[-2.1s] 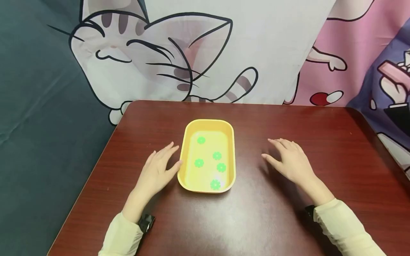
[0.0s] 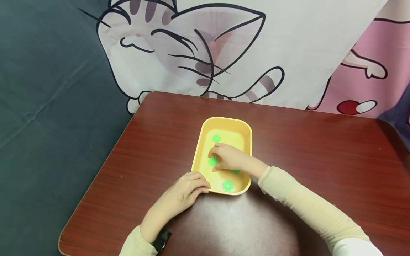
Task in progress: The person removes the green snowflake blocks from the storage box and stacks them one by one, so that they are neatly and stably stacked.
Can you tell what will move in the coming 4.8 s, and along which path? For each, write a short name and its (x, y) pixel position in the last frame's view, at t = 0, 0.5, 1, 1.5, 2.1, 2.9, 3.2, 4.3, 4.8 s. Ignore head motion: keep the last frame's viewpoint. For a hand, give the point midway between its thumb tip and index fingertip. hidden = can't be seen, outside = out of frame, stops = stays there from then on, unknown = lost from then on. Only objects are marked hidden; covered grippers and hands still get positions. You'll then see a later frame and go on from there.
green snowflake block: (213, 161) (213, 161) (212, 163) (211, 163) (211, 164) (232, 149) (249, 146) (279, 162) (277, 165)
right hand: (210, 165) (210, 164) (210, 165) (209, 166) (209, 167) (230, 151) (247, 149) (277, 165) (274, 168)

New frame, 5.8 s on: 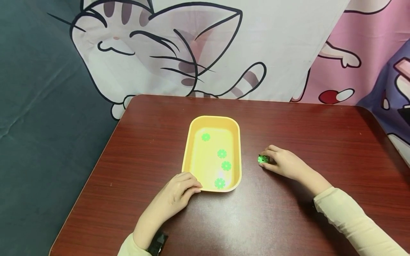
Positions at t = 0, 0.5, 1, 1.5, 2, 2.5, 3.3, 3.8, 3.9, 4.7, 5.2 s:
right hand: (261, 163) (260, 159) (248, 142) (222, 135) (206, 137) (203, 140) (203, 140) (203, 141) (203, 141) (203, 146) (207, 142)

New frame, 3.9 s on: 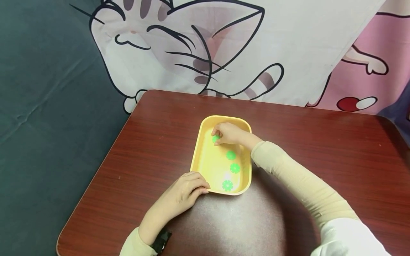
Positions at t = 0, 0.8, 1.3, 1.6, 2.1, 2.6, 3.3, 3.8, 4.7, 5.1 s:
green snowflake block: (216, 139) (216, 142) (221, 141) (233, 142) (261, 147) (274, 157) (277, 165) stops
right hand: (213, 140) (213, 146) (219, 142) (230, 144) (258, 149) (272, 160) (275, 168) (274, 167) stops

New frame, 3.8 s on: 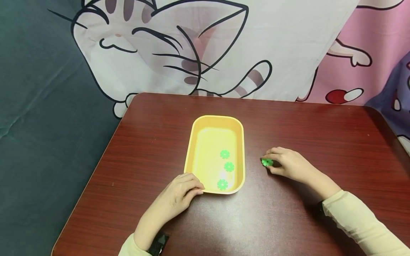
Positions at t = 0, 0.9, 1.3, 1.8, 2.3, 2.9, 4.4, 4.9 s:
right hand: (266, 164) (264, 163) (264, 163) (262, 161) (246, 154) (221, 177) (221, 186) (220, 186)

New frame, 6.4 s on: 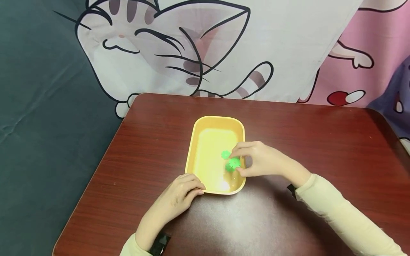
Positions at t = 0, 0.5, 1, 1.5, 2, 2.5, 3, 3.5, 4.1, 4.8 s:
green snowflake block: (234, 163) (267, 160) (276, 162) (270, 162) stops
right hand: (234, 166) (266, 164) (275, 165) (271, 165) (268, 163) (267, 163) (267, 164) (251, 149) (225, 151) (219, 155)

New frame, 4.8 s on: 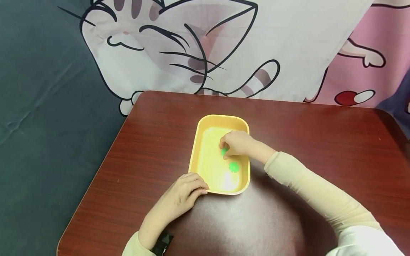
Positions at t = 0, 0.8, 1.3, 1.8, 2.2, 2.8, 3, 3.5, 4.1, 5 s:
green snowflake block: (224, 151) (223, 151) (221, 152) (220, 152) (218, 152) (261, 148) (273, 156) (275, 162) stops
right hand: (223, 155) (221, 154) (219, 155) (216, 155) (215, 154) (260, 152) (272, 158) (275, 164) stops

